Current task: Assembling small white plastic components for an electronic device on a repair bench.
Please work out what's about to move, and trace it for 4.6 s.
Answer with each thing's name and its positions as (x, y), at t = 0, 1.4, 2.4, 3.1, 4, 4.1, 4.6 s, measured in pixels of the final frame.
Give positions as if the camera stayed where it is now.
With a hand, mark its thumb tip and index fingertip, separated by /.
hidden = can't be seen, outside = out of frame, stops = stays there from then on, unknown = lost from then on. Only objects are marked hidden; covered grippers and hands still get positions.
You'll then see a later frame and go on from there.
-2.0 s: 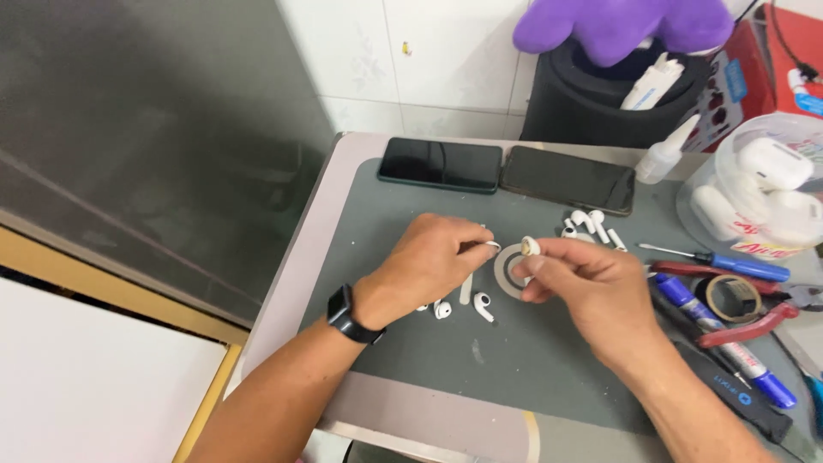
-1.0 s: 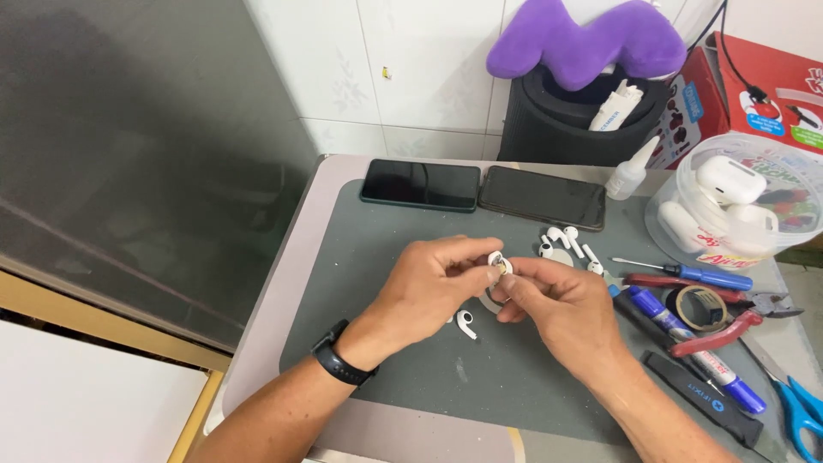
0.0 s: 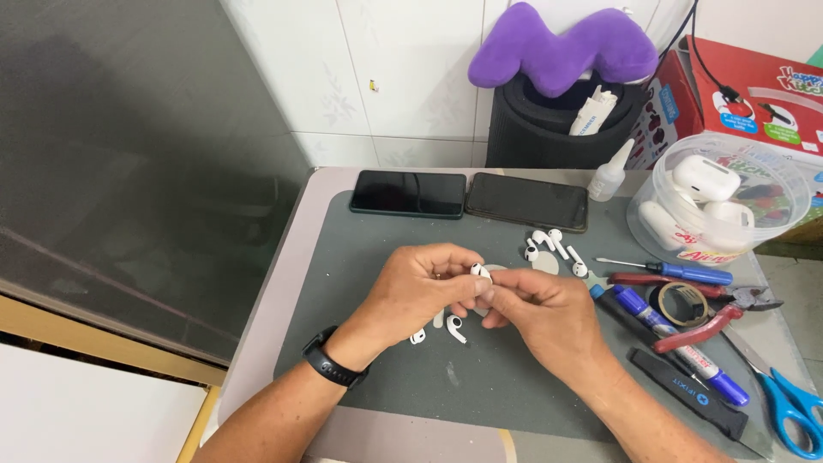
white earbud body with stem: (485, 275) (450, 241) (463, 247) (476, 249) stops
white earbud speaker cap: (476, 270) (437, 229) hidden hidden (465, 247) stops
left hand: (486, 286)/(488, 267) (445, 235)/(452, 226) (445, 231)/(452, 222) (462, 250)/(478, 231) (461, 261)/(466, 233) (464, 261)/(468, 238) (468, 263)/(475, 242)
right hand: (487, 291)/(479, 278) outside/(474, 436) (464, 259)/(462, 243) (483, 255)/(469, 246) (476, 260)/(464, 247) (475, 259)/(461, 249) (479, 263)/(462, 255)

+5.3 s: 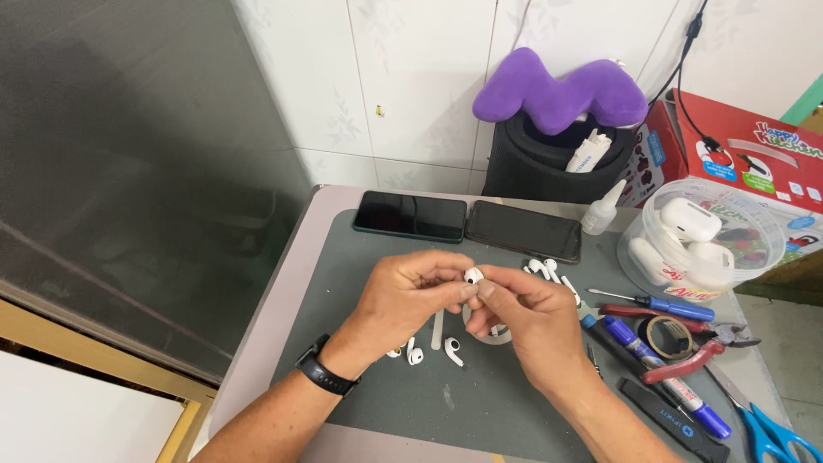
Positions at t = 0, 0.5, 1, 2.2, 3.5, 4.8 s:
white earbud speaker cap: (469, 275) (477, 286) (457, 264) (476, 275) (458, 271) hidden
left hand: (474, 288)/(480, 275) (471, 285)/(484, 284) (463, 276)/(465, 264) (478, 285)/(481, 274) (449, 258)/(473, 261) (463, 277)/(459, 295)

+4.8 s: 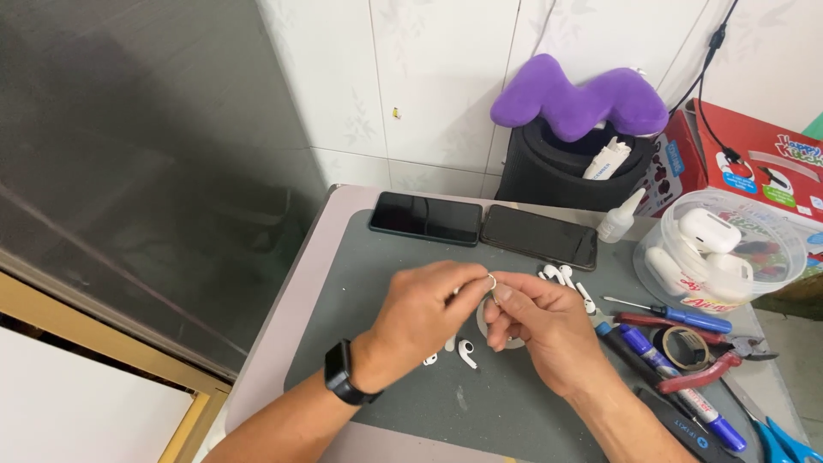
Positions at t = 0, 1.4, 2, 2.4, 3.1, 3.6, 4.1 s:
white earbud body with stem: (492, 283) (488, 290) (491, 287) (503, 277) (511, 274) (517, 268) (512, 274)
white wireless earbud: (430, 359) (430, 359) (430, 359) (430, 359) (430, 359) (428, 352) (442, 341)
left hand: (480, 278)/(475, 296) (481, 290)/(494, 276) (480, 271)/(474, 289) (449, 250)/(468, 271) (448, 293)/(454, 302) (414, 352)/(436, 352) (399, 315)/(401, 318)
right hand: (498, 291)/(479, 281) (495, 297)/(473, 289) (495, 287)/(483, 298) (511, 280)/(497, 278) (515, 274)/(503, 282) (518, 268)/(510, 280) (515, 274)/(504, 281)

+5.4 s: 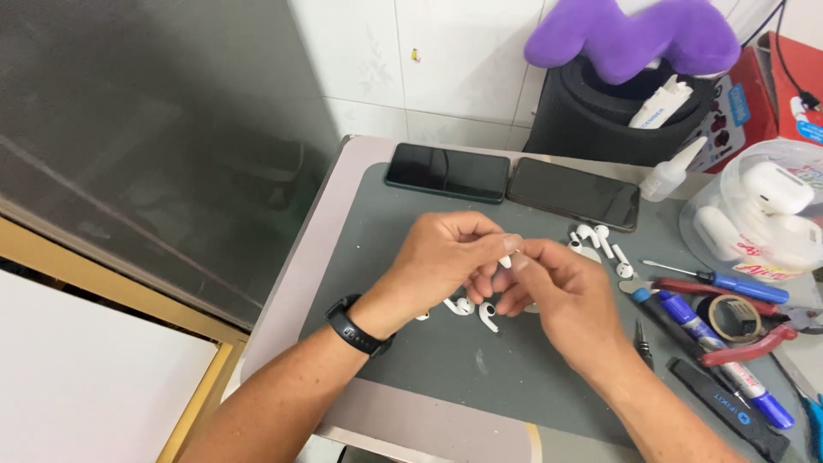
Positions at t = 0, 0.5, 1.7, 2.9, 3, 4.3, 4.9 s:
white earbud body with stem: (513, 257) (515, 248) (517, 241) (526, 238) (527, 237) (531, 242) (530, 244)
white earbud speaker cap: (505, 261) (510, 244) (510, 230) (522, 236) stops
left hand: (511, 240)/(512, 245) (501, 253)/(514, 230) (501, 237)/(510, 216) (517, 248)/(526, 237) stops
right hand: (515, 256)/(498, 255) (521, 254)/(499, 251) (530, 251)/(506, 237) (534, 250)/(514, 235) (534, 249)/(516, 232) (536, 250)/(516, 243) (536, 253)/(516, 248)

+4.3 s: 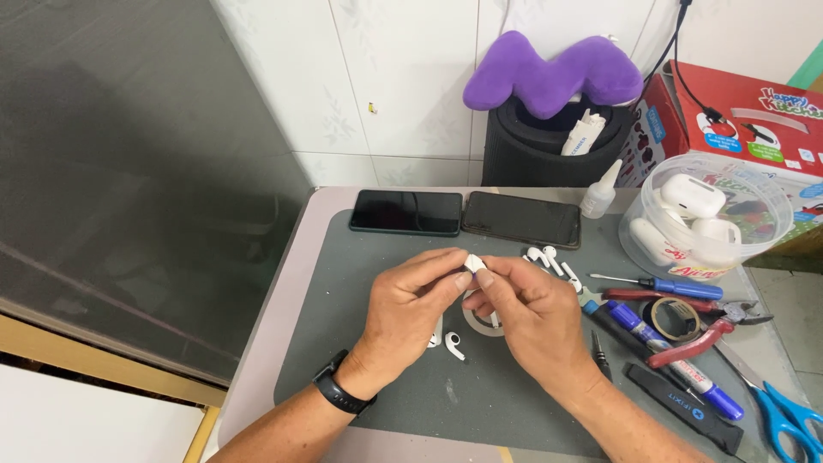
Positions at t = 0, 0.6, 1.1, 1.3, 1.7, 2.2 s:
white earbud body with stem: (478, 268) (478, 269) (482, 265) (484, 262) (478, 272) (463, 274)
left hand: (463, 278)/(471, 258) (463, 277)/(473, 258) (468, 275)/(477, 252) (466, 279)/(471, 238) (465, 283)/(481, 254) (463, 282)/(475, 263)
right hand: (483, 274)/(467, 270) (484, 277)/(467, 274) (486, 274)/(472, 274) (493, 268)/(474, 260) (481, 288)/(460, 276) (477, 291)/(458, 281)

